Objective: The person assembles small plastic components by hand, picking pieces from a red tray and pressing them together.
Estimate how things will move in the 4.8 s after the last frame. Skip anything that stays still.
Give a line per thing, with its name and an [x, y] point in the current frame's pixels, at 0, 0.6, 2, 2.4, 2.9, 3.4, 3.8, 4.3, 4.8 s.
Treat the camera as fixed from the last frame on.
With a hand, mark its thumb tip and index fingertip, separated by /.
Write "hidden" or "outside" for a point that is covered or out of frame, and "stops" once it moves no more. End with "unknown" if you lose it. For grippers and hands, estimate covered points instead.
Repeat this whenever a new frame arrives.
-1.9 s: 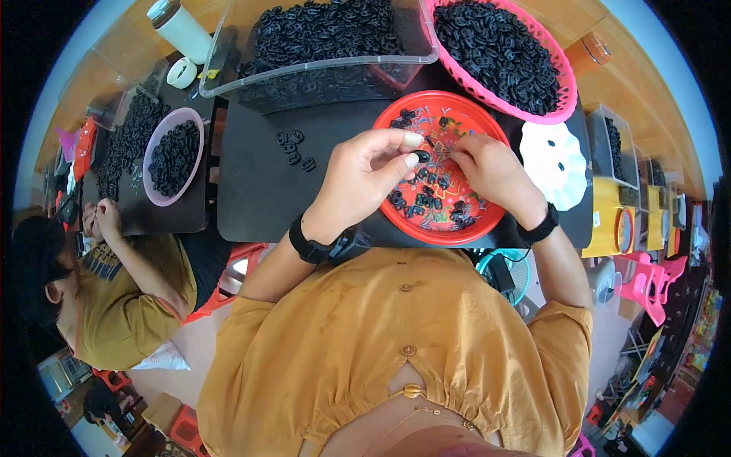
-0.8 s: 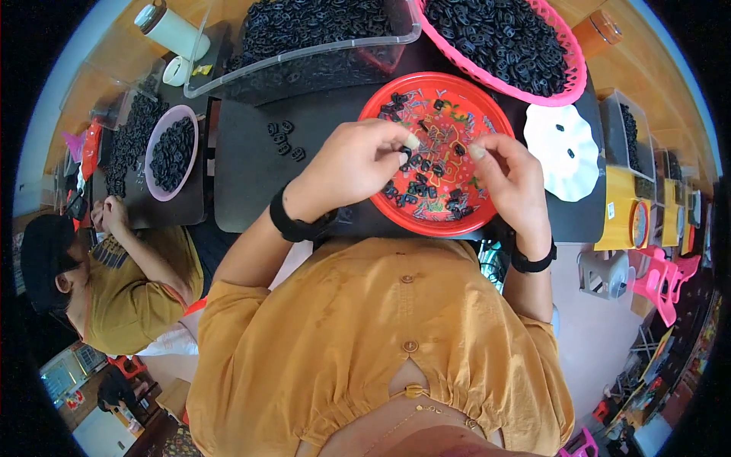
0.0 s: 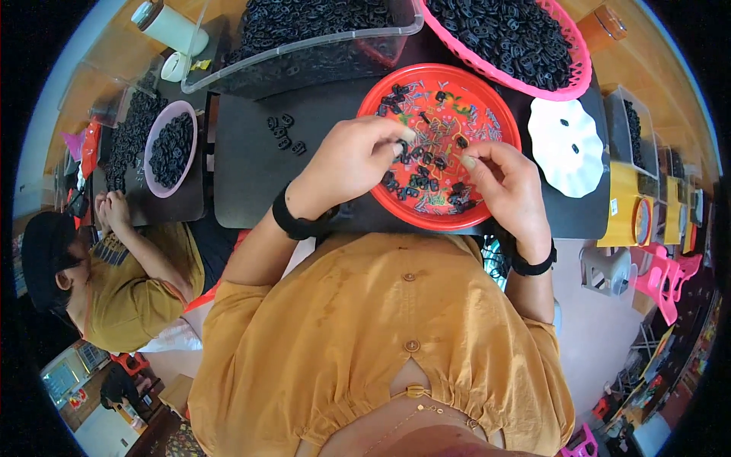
black plastic buckle piece: [402, 146] [404, 132] [447, 168] [460, 159] [449, 150] [441, 159] [441, 154] [436, 147] hidden
left hand: [397, 146]/[406, 131] [406, 141]/[417, 123] [436, 167]/[440, 157] [451, 150]/[460, 143] [439, 146]/[449, 139] [429, 156]/[438, 147] [429, 154]/[435, 144] [426, 145]/[430, 135] [431, 144]/[437, 133]
right hand: [469, 163]/[470, 158] [496, 150]/[497, 150] [455, 173]/[454, 165] [469, 158]/[466, 148] [460, 149]/[457, 139] [458, 158]/[452, 147] [454, 157]/[451, 145] [446, 149]/[444, 139] [462, 153]/[462, 140]

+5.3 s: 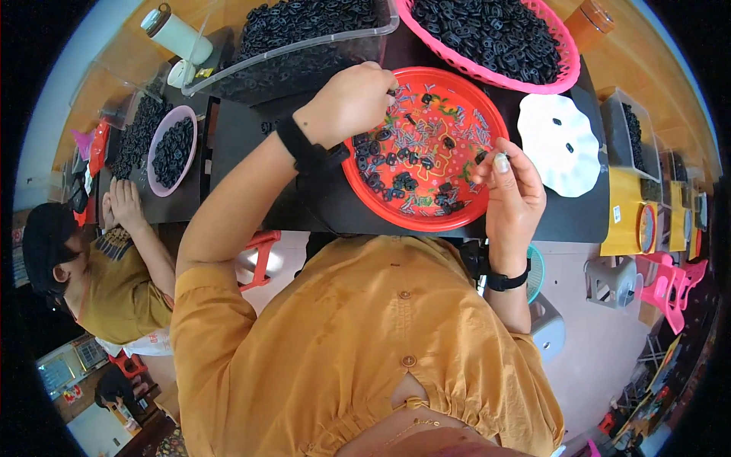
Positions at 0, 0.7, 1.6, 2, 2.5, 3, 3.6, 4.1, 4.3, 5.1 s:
black plastic buckle frame: hidden hidden hidden hidden hidden hidden [411, 159] [410, 168] [407, 168] [405, 178]
small black plastic insert: hidden [504, 168] [500, 168] [499, 167] [495, 169] [492, 171] [450, 177] [438, 171] [441, 170] [409, 179]
left hand: [392, 97]/[391, 88] [383, 140]/[381, 129] [373, 141]/[375, 126] [366, 159]/[369, 148] [374, 177]/[379, 168] [382, 172]/[397, 160] [405, 167]/[413, 144] [406, 180]/[417, 158] [403, 178]/[409, 156] [392, 177]/[395, 164]
right hand: [502, 162]/[499, 141] [507, 176]/[505, 158] [501, 175]/[502, 156] [499, 175]/[500, 156] unknown

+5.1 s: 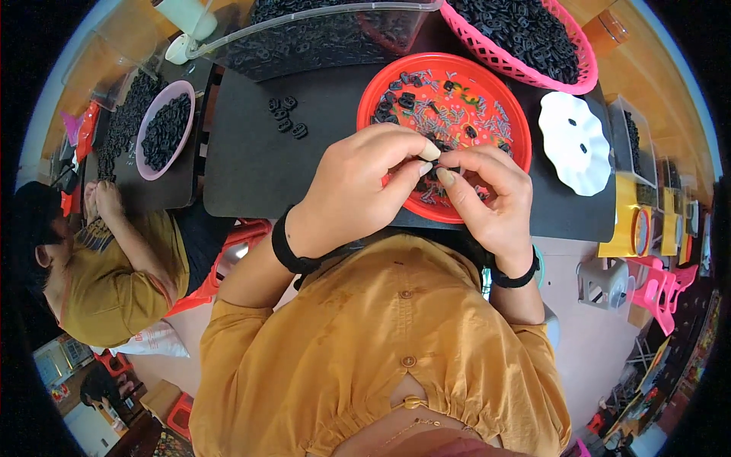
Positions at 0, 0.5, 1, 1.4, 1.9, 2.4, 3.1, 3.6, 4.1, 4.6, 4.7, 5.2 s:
black plastic buckle frame: [434, 165] [435, 168] [433, 167] [433, 171] [437, 172] [437, 173] [425, 171] [429, 171] [429, 169] [428, 164] [427, 164] [376, 125]
left hand: [420, 163]/[426, 148] [425, 165]/[435, 154] [419, 169]/[425, 154] [421, 170]/[426, 153] [423, 171]/[428, 154] [426, 172]/[432, 157] [416, 168]/[423, 154] [421, 171]/[427, 157] [420, 169]/[428, 155] [419, 161]/[423, 145] [419, 159]/[423, 143] [373, 138]/[379, 116]
right hand: [450, 176]/[447, 157] [450, 173]/[448, 163] [452, 180]/[452, 165] [449, 187]/[453, 179] [450, 190]/[455, 184] [446, 188]/[453, 182] [448, 194]/[454, 183] [441, 187]/[445, 181] [440, 185]/[444, 180] [448, 182]/[451, 178] [449, 181]/[451, 174] [526, 185]/[528, 177]

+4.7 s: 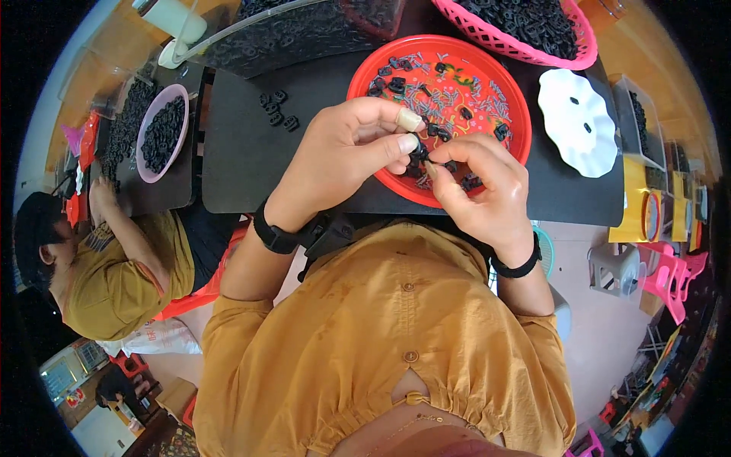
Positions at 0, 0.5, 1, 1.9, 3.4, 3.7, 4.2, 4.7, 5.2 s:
black plastic buckle frame: [419, 149] [365, 112] hidden hidden hidden hidden hidden hidden hidden
black plastic buckle: hidden hidden hidden outside [454, 119] [453, 111] [441, 107] [435, 116] [430, 120]
left hand: [409, 144]/[414, 127] [363, 125]/[368, 102] outside outside [441, 124]/[447, 108] [442, 114]/[448, 100] [434, 111]/[442, 101] [432, 125]/[437, 109] [429, 122]/[429, 113]
right hand: [443, 166]/[444, 158] [528, 167]/[529, 159] [541, 169]/[543, 161] [526, 170]/[528, 163] [480, 125]/[476, 98] [470, 114]/[464, 90] [457, 106]/[451, 86] [460, 102]/[452, 83] [459, 111]/[452, 90]

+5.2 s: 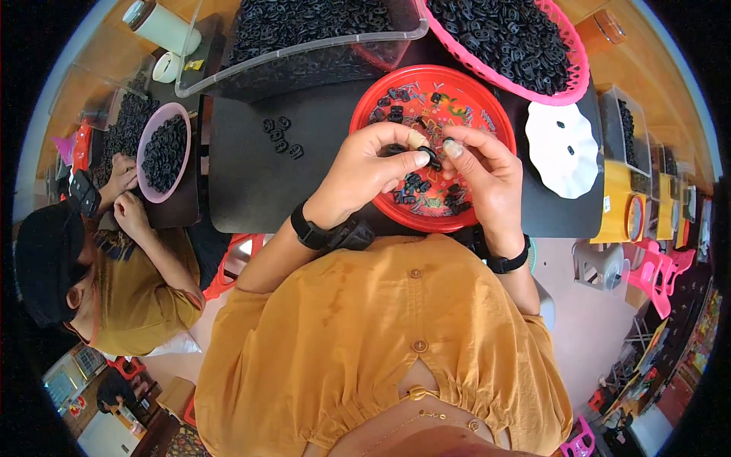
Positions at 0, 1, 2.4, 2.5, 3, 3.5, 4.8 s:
black plastic buckle: [426, 154] [442, 139] [424, 145] [424, 145] [422, 144] [424, 145] [441, 136]
left hand: [425, 157]/[424, 147] [430, 134]/[436, 126] [418, 143]/[423, 138] [417, 143]/[423, 138] [415, 146]/[414, 133] [414, 142]/[410, 134] [433, 130]/[434, 131]
right hand: [452, 148]/[447, 128] [457, 136]/[451, 117] [437, 139]/[433, 126] [437, 139]/[434, 127] [435, 142]/[433, 131] [427, 159]/[427, 129] [445, 146]/[444, 120]

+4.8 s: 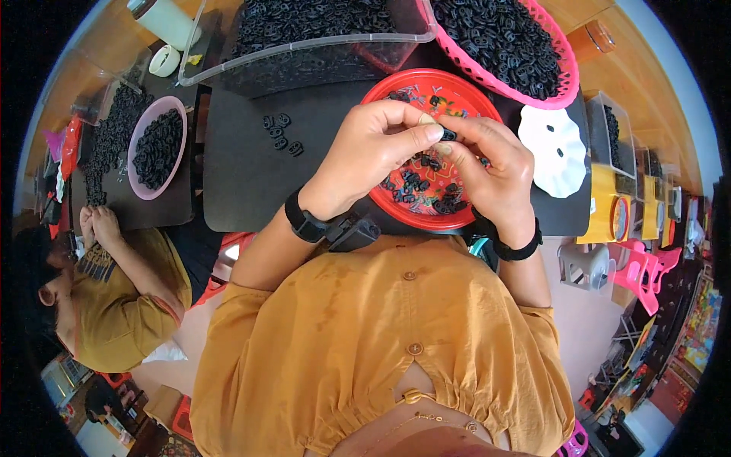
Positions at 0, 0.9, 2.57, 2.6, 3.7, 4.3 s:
black plastic buckle: [447, 135] [440, 140] [267, 153] [267, 149] [268, 155] [268, 155]
left hand: [437, 130]/[438, 130] [434, 146]/[430, 138] [273, 158]/[268, 146] [271, 159]/[265, 146] [410, 184]/[422, 193] [440, 137]/[440, 138]
right hand: [447, 145]/[448, 120] [455, 128]/[447, 129] [507, 142]/[499, 139] [507, 141]/[498, 138] [430, 194]/[432, 187] [487, 145]/[485, 137]

